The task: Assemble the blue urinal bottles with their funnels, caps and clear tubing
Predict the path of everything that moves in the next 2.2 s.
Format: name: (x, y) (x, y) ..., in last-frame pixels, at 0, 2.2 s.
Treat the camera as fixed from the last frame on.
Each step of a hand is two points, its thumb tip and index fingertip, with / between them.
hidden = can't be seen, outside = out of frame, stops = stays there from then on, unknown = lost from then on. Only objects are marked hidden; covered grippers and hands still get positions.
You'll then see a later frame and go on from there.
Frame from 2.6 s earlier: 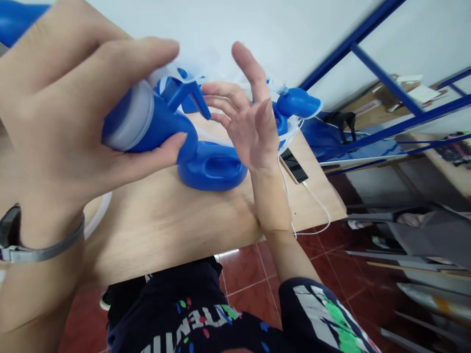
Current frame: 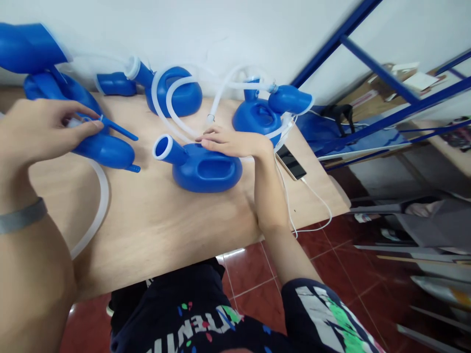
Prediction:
blue funnel with handle and white collar: (102, 146) (122, 150)
clear tubing with white cap: (177, 116) (189, 131)
left hand: (107, 122)/(100, 125) (138, 134)/(130, 115)
right hand: (199, 148)/(194, 147) (257, 91)/outside

